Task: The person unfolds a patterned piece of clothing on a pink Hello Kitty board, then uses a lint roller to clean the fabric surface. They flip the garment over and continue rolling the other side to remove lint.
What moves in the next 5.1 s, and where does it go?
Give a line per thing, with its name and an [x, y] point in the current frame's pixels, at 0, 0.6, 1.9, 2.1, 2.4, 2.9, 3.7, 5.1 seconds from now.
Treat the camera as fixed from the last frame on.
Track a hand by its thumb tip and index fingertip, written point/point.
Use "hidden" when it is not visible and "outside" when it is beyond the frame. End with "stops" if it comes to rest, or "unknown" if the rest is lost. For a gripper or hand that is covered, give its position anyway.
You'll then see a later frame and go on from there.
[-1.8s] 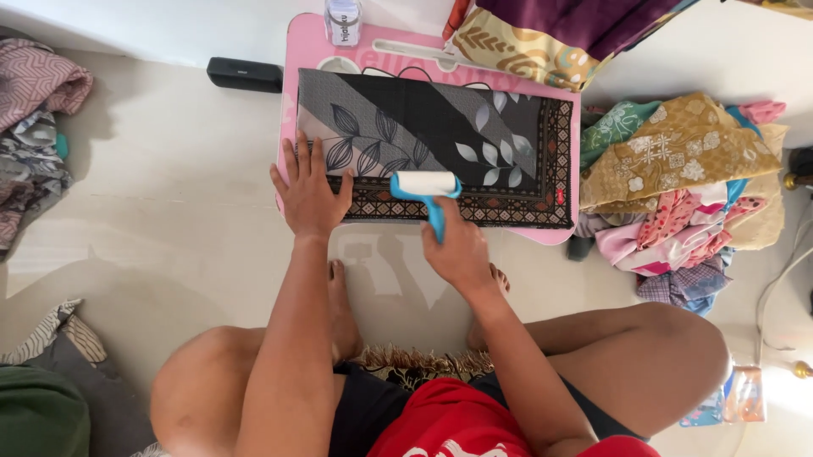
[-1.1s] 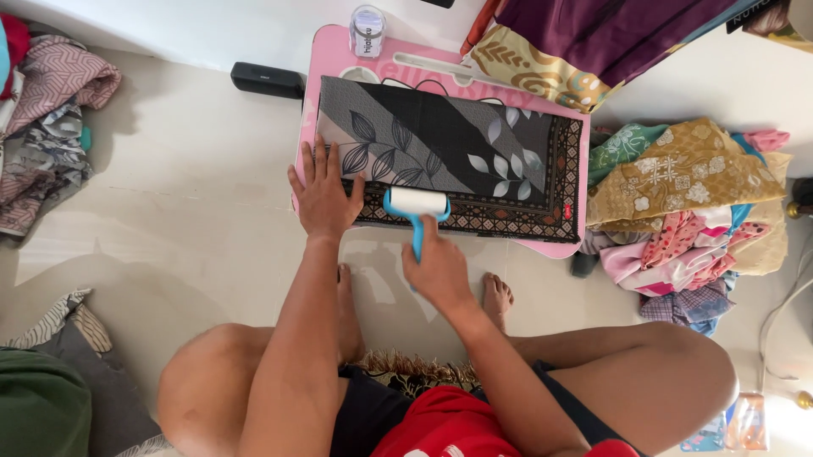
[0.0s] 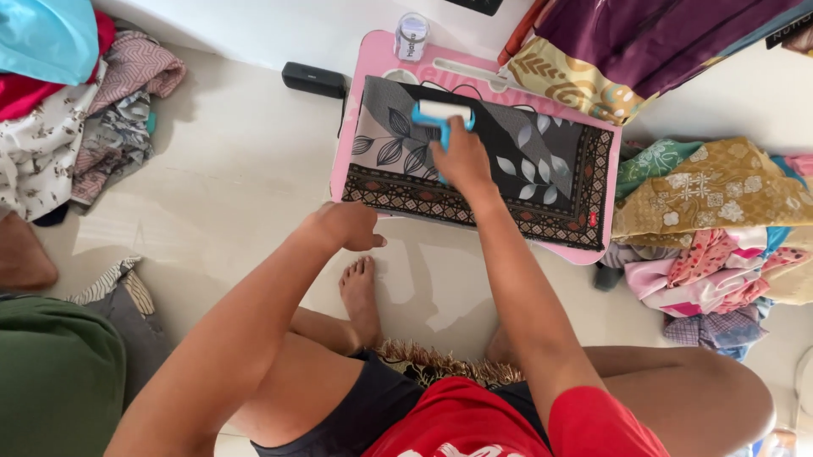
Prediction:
blue-handled lint roller: [443, 119] [416, 147] [378, 164] [395, 157] [429, 138] [456, 132] [496, 161] [406, 190]
left hand: [381, 240]/[364, 230] [365, 232]/[355, 220] [335, 170]/[318, 143] [335, 160]/[319, 139] [343, 150]/[325, 119] [364, 165]/[364, 145] [352, 177]/[356, 141] [352, 188]/[339, 136]
right hand: [437, 149]/[450, 129] [407, 170]/[421, 153] [409, 180]/[402, 160] [425, 167]/[419, 148] [454, 150]/[451, 131] [488, 139]/[485, 122] [530, 174]/[523, 158] [441, 199]/[432, 181]

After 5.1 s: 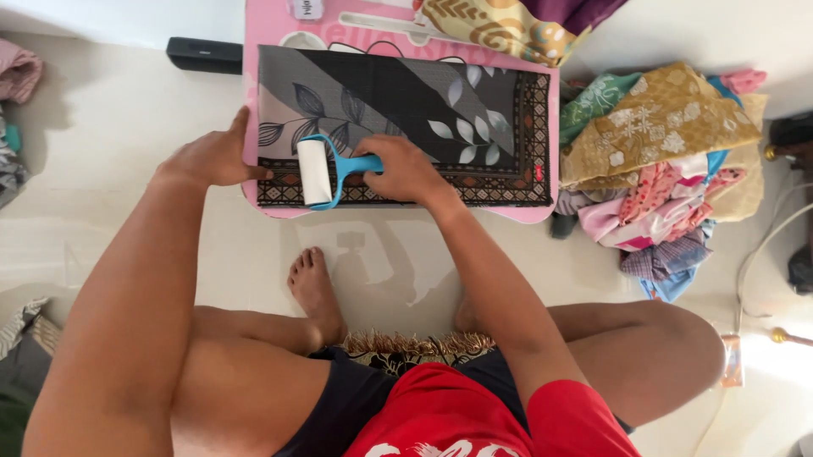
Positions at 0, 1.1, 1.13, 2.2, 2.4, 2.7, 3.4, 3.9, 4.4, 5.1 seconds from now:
blue-handled lint roller: [330, 169] [314, 163] [317, 163] [519, 128] [524, 83] [523, 152] [484, 77] [472, 173] [430, 74] [377, 121]
left hand: [271, 173]/[242, 112] [264, 178]/[234, 104] [264, 177]/[237, 102] [280, 165]/[262, 114] [280, 163]/[261, 115] [274, 152]/[254, 114] [267, 160]/[258, 112] [263, 160]/[261, 110] [269, 167]/[264, 114] [273, 173]/[266, 115]
right hand: [373, 173]/[358, 153] [358, 168]/[347, 152] [357, 168]/[347, 152] [520, 151]/[525, 132] [524, 110]/[531, 89] [523, 180]/[530, 160] [485, 113]/[493, 88] [472, 200]/[474, 180] [431, 108]/[439, 82] [381, 151]/[382, 130]

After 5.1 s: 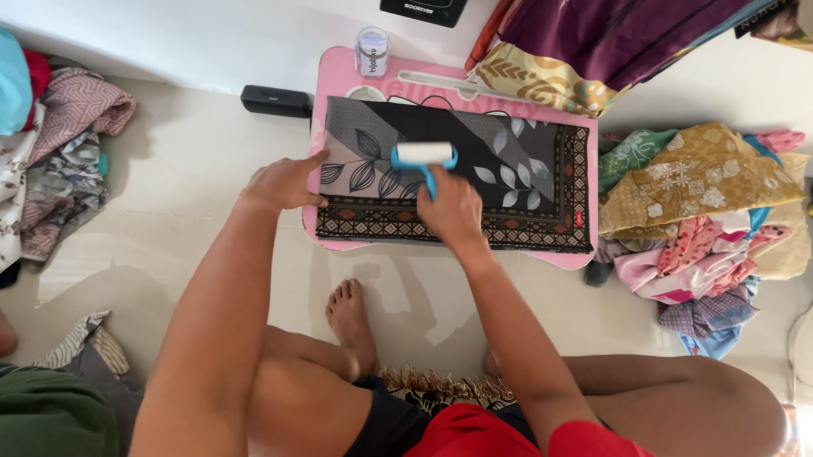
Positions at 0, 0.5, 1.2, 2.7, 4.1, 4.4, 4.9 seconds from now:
blue-handled lint roller: [424, 161] [415, 208] [357, 124] [558, 213] [401, 143] [491, 143] [594, 165]
left hand: [326, 203]/[325, 153] [325, 203]/[322, 149] [317, 187]/[306, 132] [320, 200]/[323, 152] [313, 203]/[313, 156] [313, 203]/[312, 155] [309, 198]/[305, 148]
right hand: [427, 188]/[428, 169] [413, 240]/[420, 214] [357, 154]/[367, 133] [589, 224]/[585, 205] [434, 150]/[425, 136] [521, 151]/[515, 138] [596, 190]/[607, 173]

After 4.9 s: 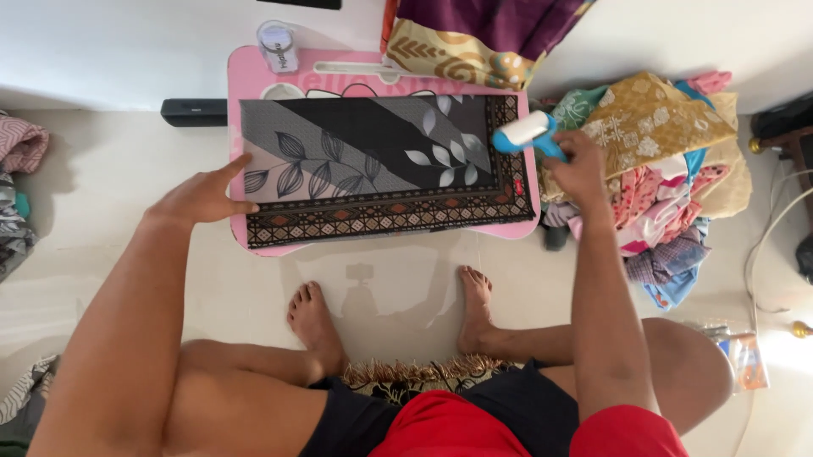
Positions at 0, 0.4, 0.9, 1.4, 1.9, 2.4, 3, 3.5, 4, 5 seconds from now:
blue-handled lint roller: [531, 136] [513, 176] [559, 231] outside outside [727, 25] stops
black and gray leaf-patterned cloth: [384, 166] [384, 166] [384, 166] [384, 166] [384, 166] [393, 160] [397, 170] [402, 168] [420, 168] [393, 149]
left hand: [255, 206]/[245, 156] [254, 207]/[228, 147] [269, 204]/[244, 144] [375, 211]/[352, 136] [348, 243]/[338, 161] [307, 237]/[312, 186] [276, 236]/[293, 205] [272, 229]/[290, 210] [195, 138]/[202, 120] [260, 88]/[248, 67]
right hand: [543, 160]/[551, 142] [512, 202]/[517, 182] [570, 248]/[570, 226] outside [685, 36]/outside [479, 230]/[492, 176] [508, 225]/[499, 203] [535, 215]/[524, 203] [627, 156]/[635, 140] [519, 103]/[525, 89]

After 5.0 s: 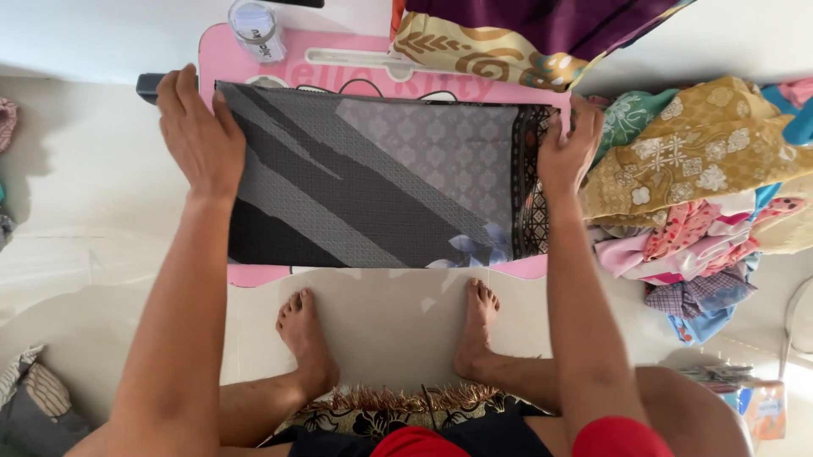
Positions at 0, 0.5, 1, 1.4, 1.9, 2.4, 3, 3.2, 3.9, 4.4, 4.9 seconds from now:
blue-handled lint roller: outside outside outside outside outside outside outside outside outside outside [459, 203]
black and gray leaf-patterned cloth: [385, 182] [385, 175] [392, 179] [395, 185] [402, 180] stops
left hand: [220, 97]/[200, 73] [293, 185]/[267, 157] [293, 205]/[261, 173] [300, 204]/[264, 171] [355, 206]/[330, 168] [354, 206]/[324, 167] [312, 194]/[273, 164] [304, 197]/[262, 169] [327, 213]/[287, 180] [394, 282]/[400, 237] [397, 274]/[404, 232]
right hand: [555, 118]/[565, 103] [537, 224]/[553, 229] [542, 215]/[553, 218] [559, 231]/[576, 223] [507, 220]/[550, 199] [475, 208]/[506, 175] [486, 185]/[517, 152] [494, 184]/[517, 149] outside [711, 217]/[765, 183] [468, 215]/[468, 190]

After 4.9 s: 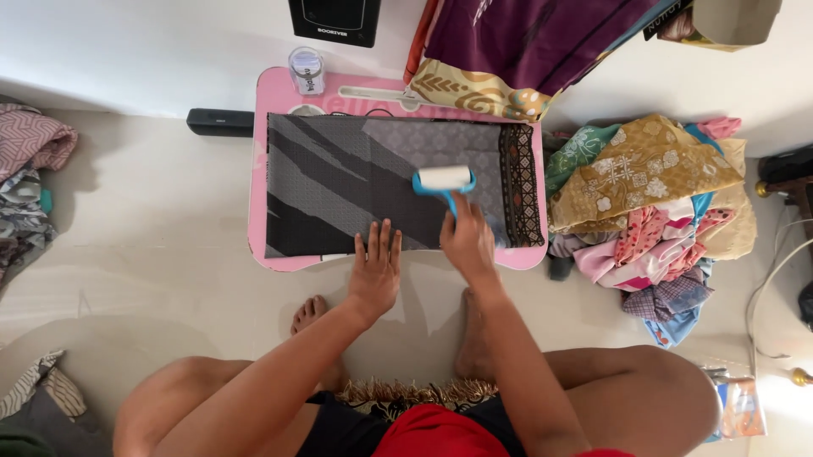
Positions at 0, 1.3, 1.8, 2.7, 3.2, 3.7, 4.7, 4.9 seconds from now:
blue-handled lint roller: [446, 185] [361, 218] [337, 124] [279, 187] [231, 131] [362, 208] [463, 163] [461, 134]
left hand: [391, 271]/[398, 233] [392, 278]/[397, 252] [383, 270]/[398, 240] [343, 273]/[361, 240] [352, 262]/[353, 233] [354, 253]/[311, 226] [423, 296]/[419, 245] [420, 297]/[419, 244]
right hand: [452, 214]/[452, 194] [394, 240]/[396, 222] [367, 147]/[372, 128] [315, 213]/[322, 192] [277, 154]/[274, 130] [436, 203]/[424, 186] [469, 185]/[471, 166] [474, 155]/[477, 137]

